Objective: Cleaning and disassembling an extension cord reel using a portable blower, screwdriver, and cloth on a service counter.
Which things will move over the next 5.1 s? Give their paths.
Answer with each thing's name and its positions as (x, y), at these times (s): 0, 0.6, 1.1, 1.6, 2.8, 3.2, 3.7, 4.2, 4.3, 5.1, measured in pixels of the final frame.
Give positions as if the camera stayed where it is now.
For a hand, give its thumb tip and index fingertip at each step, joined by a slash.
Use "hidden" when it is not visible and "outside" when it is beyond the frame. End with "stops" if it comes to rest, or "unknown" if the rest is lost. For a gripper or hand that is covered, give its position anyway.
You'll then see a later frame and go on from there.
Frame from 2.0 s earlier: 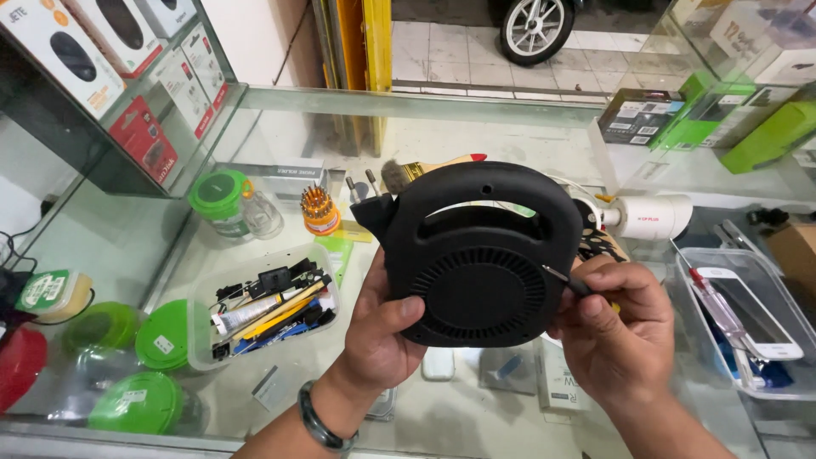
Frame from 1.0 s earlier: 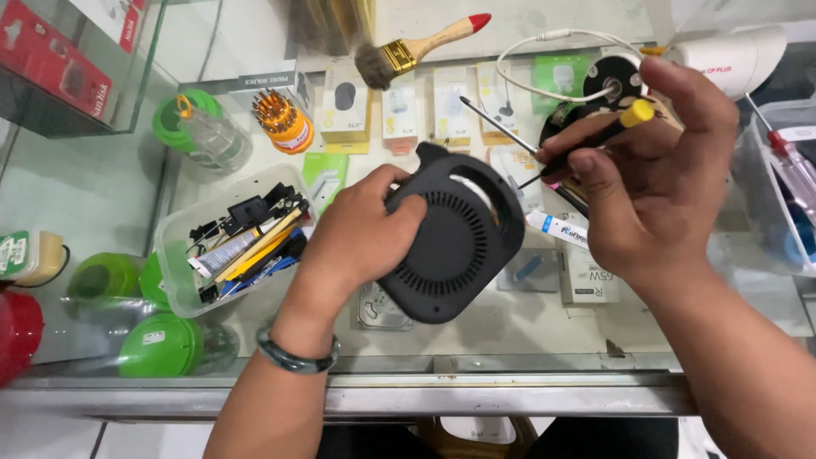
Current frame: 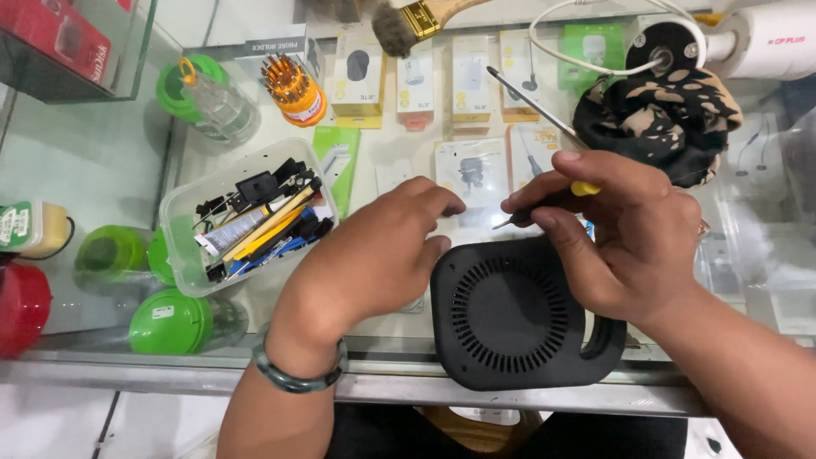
black and blue extension cord reel: (523, 314) (503, 320) (500, 324) (512, 349) (524, 353) (527, 359) (528, 352) (531, 370) (533, 373) (545, 383)
small black screwdriver with yellow cap: (542, 207) (470, 255) (456, 254) hidden hidden (438, 272) hidden hidden hidden (458, 291)
left hand: (445, 249)/(460, 213) (435, 258)/(446, 260) (429, 253)/(444, 259) (450, 257)/(465, 246) (440, 304)/(459, 267) (443, 307)/(462, 267) (440, 306)/(474, 251) (453, 314)/(464, 285) (458, 310)/(474, 278) (469, 286)/(426, 270)
right hand: (546, 210)/(565, 161) (470, 264)/(470, 229) (453, 261)/(457, 229) (452, 267)/(448, 230) (455, 269)/(429, 246) (444, 290)/(441, 255) (446, 291)/(434, 274) (439, 288)/(429, 263) (440, 283)/(434, 251) (441, 297)/(433, 262)

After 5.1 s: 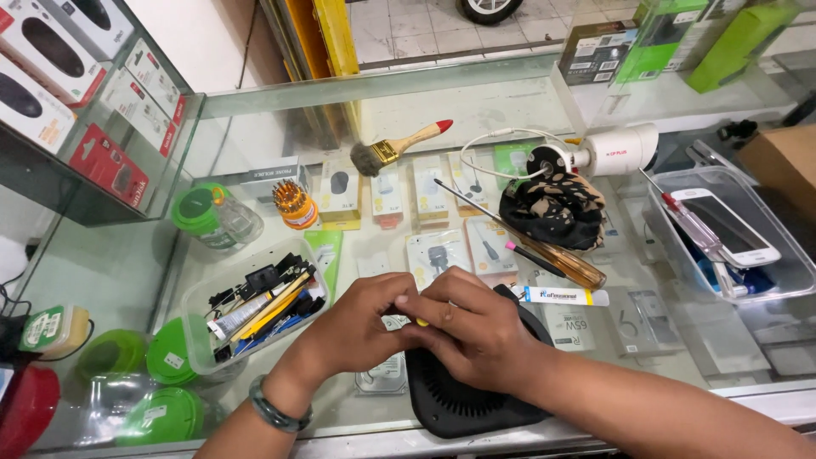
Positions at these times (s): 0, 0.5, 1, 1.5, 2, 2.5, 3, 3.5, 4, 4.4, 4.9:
black and blue extension cord reel: (482, 372) (477, 369) (466, 368) (465, 368) (468, 375) (469, 374) (467, 356) (442, 275) (425, 263) (421, 254) (369, 212)
small black screwdriver with yellow cap: (421, 323) (418, 308) (415, 295) (407, 307) (401, 308) (394, 310) (455, 286) (519, 256) (461, 271) (458, 269) (431, 315)
left hand: (433, 329)/(400, 320) (417, 327)/(421, 331) (430, 320)/(404, 314) (416, 329)/(416, 326) (427, 337)/(392, 322) (404, 324)/(405, 324) (435, 421)/(416, 312) (418, 298)/(407, 241) (398, 269)/(387, 226) (380, 261)/(371, 226) (324, 242)/(305, 202)
right hand: (410, 330)/(400, 301) (410, 326)/(403, 300) (407, 308)/(412, 275) (402, 316)/(398, 291) (403, 331)/(397, 308) (399, 329)/(395, 295) (453, 288)/(473, 258) (532, 281)/(568, 280) (478, 282)/(467, 269) (476, 280)/(462, 264) (431, 326)/(428, 305)

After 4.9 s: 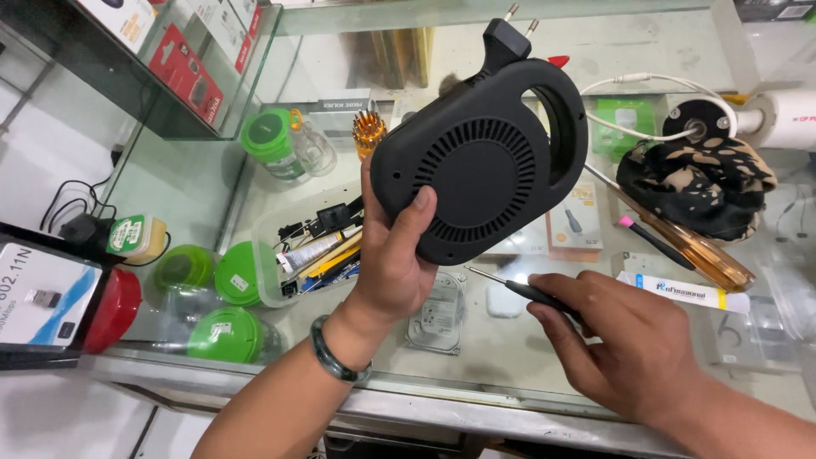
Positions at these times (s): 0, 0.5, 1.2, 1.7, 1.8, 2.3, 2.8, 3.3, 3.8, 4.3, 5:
black and blue extension cord reel: (482, 163) (489, 170) (510, 181) (508, 201) (504, 200) (495, 202) (461, 175) (493, 201) (502, 216) (531, 288) (495, 225)
small black screwdriver with yellow cap: (538, 297) (520, 298) (516, 290) (514, 291) (513, 291) (509, 289) (703, 199) (647, 207) (644, 218) (635, 216) (623, 256)
left hand: (426, 193)/(405, 142) (446, 206)/(413, 157) (489, 243)/(446, 195) (492, 246)/(463, 201) (492, 244)/(465, 188) (486, 235)/(456, 177) (414, 201)/(402, 147) (428, 219)/(434, 167) (428, 213)/(445, 166) (505, 286)/(533, 227) (468, 237)/(476, 191)
right hand: (537, 309)/(536, 284) (519, 309)/(520, 282) (519, 289)/(516, 313) (515, 287)/(527, 319) (515, 290)/(534, 321) (510, 298)/(530, 309) (678, 205)/(672, 207) (620, 213)/(619, 199) (608, 238)/(598, 223) (590, 232)/(592, 226) (624, 262)/(602, 249)

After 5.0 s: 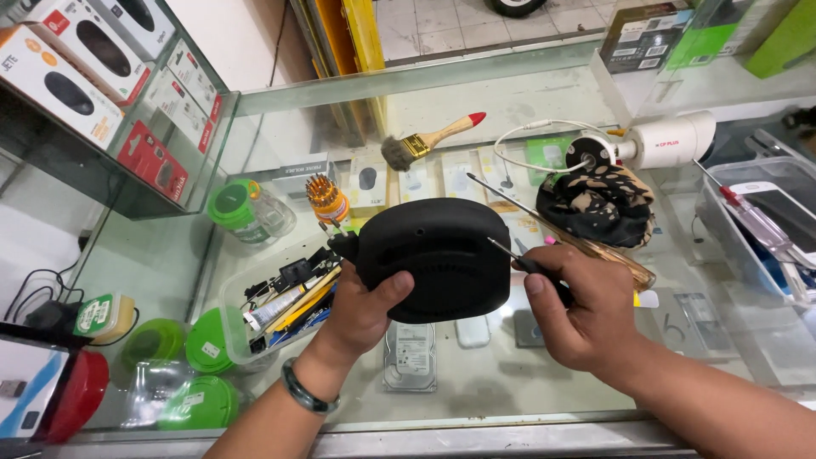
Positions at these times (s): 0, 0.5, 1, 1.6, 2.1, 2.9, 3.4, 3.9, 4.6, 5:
black and blue extension cord reel: (432, 259) (433, 248) (440, 247) (441, 246) (435, 255) (434, 258) (442, 266) (446, 286) (451, 284) (453, 287)
small black screwdriver with yellow cap: (535, 270) (507, 271) (516, 264) (522, 267) (506, 277) (497, 279) (497, 290) (505, 307) (513, 314) (523, 320)
left hand: (410, 272)/(413, 232) (424, 259)/(429, 233) (440, 273)/(429, 228) (453, 283)/(436, 229) (430, 291)/(424, 267) (439, 297)/(441, 297) (439, 317)/(461, 304) (435, 329)/(451, 343) (447, 335)/(459, 342) (449, 341)/(461, 345)
right hand: (536, 275)/(520, 267) (504, 280)/(498, 259) (533, 284)/(528, 258) (530, 282)/(528, 259) (505, 282)/(500, 299) (505, 276)/(506, 314) (501, 287)/(515, 323) (499, 323)/(505, 309) (519, 321)/(521, 300) (499, 324)/(530, 319)

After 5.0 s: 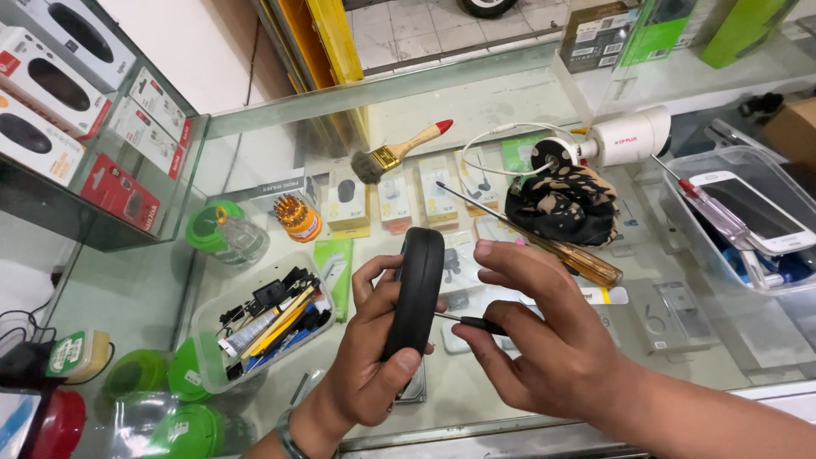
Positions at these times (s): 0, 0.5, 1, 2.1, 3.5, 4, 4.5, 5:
black and blue extension cord reel: (416, 297) (416, 298) (417, 292) (410, 274) (415, 257) (424, 256) (445, 273) (412, 243)
small black screwdriver with yellow cap: (486, 325) (484, 329) (477, 326) (500, 234) (552, 184) hidden hidden hidden
black and beige patterned cloth: (562, 204) (562, 204) (562, 204) (562, 204) (534, 203) (382, 270) (395, 265) (503, 221)
left hand: (410, 353)/(430, 353) (410, 354)/(429, 356) (409, 350)/(430, 353) (261, 255)/(339, 280) (383, 262)/(369, 224) (383, 261)/(382, 237) (404, 280)/(416, 254) (362, 247)/(366, 213)
right hand: (461, 331)/(494, 323) (469, 332)/(505, 333) (462, 333)/(491, 328) (476, 229)/(464, 223) (533, 207)/(551, 176) (448, 302)/(425, 272) (452, 271)/(424, 249) (507, 227)/(495, 187)

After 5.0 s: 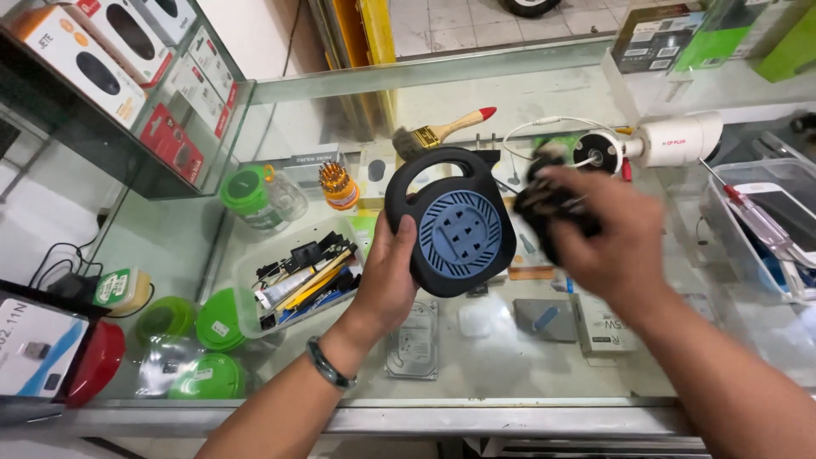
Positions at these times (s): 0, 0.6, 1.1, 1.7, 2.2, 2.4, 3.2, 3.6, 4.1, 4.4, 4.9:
black and blue extension cord reel: (450, 223) (447, 224) (453, 230) (146, 178) (194, 226) (195, 230) (191, 243) stops
small black screwdriver with yellow cap: hidden (521, 272) (515, 266) (591, 195) (601, 170) (620, 161) (681, 279) (681, 279) (681, 279) hidden hidden
black and beige patterned cloth: (551, 207) (520, 225) (515, 239) (543, 216) (557, 195) (570, 190) (615, 155) (674, 145) outside (796, 127) (638, 180)
white security camera with cable: (663, 140) (663, 140) (663, 140) (663, 140) (663, 140) (663, 140) (663, 140) (663, 140) (669, 140) (658, 87) (515, 161)
left hand: (406, 220)/(409, 189) (404, 227)/(406, 194) (416, 236)/(419, 200) (93, 202)/(102, 196) (169, 242)/(165, 243) (160, 212)/(128, 270) (373, 207)/(379, 193) (485, 238)/(494, 223) (610, 178)/(599, 134) (588, 132)/(567, 95) (443, 194)/(433, 166)
right hand: (551, 214)/(546, 173) (513, 275)/(497, 251) (508, 276)/(489, 243) (563, 186)/(566, 170) (576, 170)/(575, 160) (599, 160)/(594, 147) (633, 124)/(632, 130) unknown

